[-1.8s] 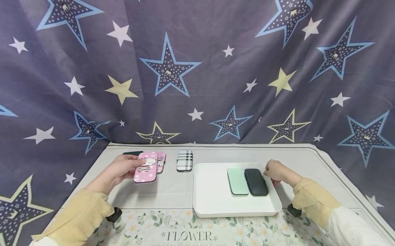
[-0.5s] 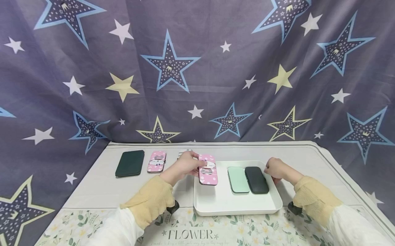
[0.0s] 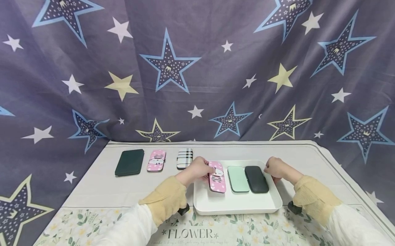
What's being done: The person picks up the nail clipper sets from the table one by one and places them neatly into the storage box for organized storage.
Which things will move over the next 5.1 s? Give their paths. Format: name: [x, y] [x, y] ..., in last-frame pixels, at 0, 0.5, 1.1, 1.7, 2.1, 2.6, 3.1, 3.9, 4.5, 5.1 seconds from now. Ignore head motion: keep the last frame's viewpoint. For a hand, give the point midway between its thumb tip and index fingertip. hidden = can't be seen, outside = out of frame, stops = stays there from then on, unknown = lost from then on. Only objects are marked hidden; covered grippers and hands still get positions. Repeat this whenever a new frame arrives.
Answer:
left hand: [206, 168] [209, 172] [204, 172] [203, 174] [202, 173] [204, 171] [201, 147] [176, 144] [177, 151] [179, 155]

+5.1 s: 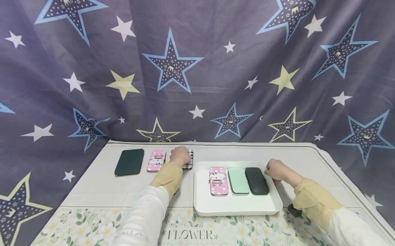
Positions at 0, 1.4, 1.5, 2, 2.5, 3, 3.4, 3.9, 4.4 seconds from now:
plaid nail clipper case: [186, 159] [185, 156] [185, 156] [185, 148] [191, 138] [213, 140] [233, 156] [246, 167] [254, 175]
left hand: [179, 155] [175, 153] [175, 152] [175, 144] [181, 136] [202, 137] [223, 150] [234, 161] [242, 170]

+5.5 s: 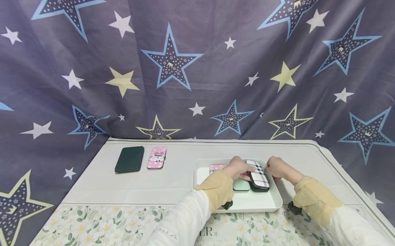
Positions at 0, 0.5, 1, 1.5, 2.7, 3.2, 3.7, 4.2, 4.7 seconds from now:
left hand: [245, 169] [245, 170] [245, 171] [243, 170] [228, 146] [203, 137] [179, 138] [157, 140] [152, 149]

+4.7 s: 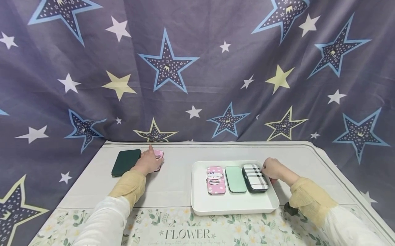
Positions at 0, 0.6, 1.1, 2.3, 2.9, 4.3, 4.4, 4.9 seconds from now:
pink cartoon nail clipper case: [158, 158] [157, 158] [156, 160] [154, 160] [155, 157] [191, 142] [195, 144] [214, 151]
left hand: [149, 151] [151, 156] [151, 155] [145, 152] [147, 150] [180, 134] [184, 134] [203, 141]

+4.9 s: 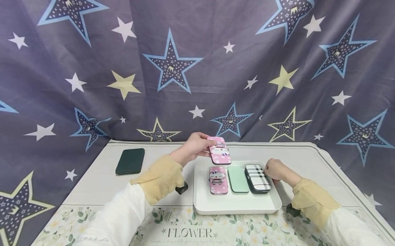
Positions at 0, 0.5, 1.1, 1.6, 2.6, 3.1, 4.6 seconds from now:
pink cartoon nail clipper case: [218, 150] [233, 157] [237, 167] [239, 175] stops
left hand: [206, 140] [219, 147] [225, 157] [227, 165] [226, 167] [225, 169] [214, 137]

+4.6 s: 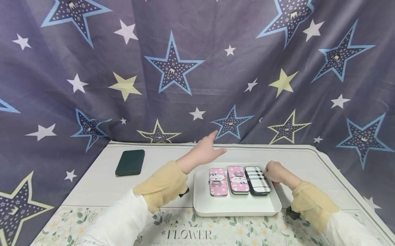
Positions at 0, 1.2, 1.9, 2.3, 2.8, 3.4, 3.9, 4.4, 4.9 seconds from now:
dark green nail clipper case: [130, 163] [130, 163] [130, 163] [130, 163] [136, 160] [137, 160] [140, 159] [152, 152] [173, 146]
left hand: [214, 139] [151, 131] [133, 142] [132, 149] [130, 156] [131, 157] [133, 152] [148, 145] [169, 136]

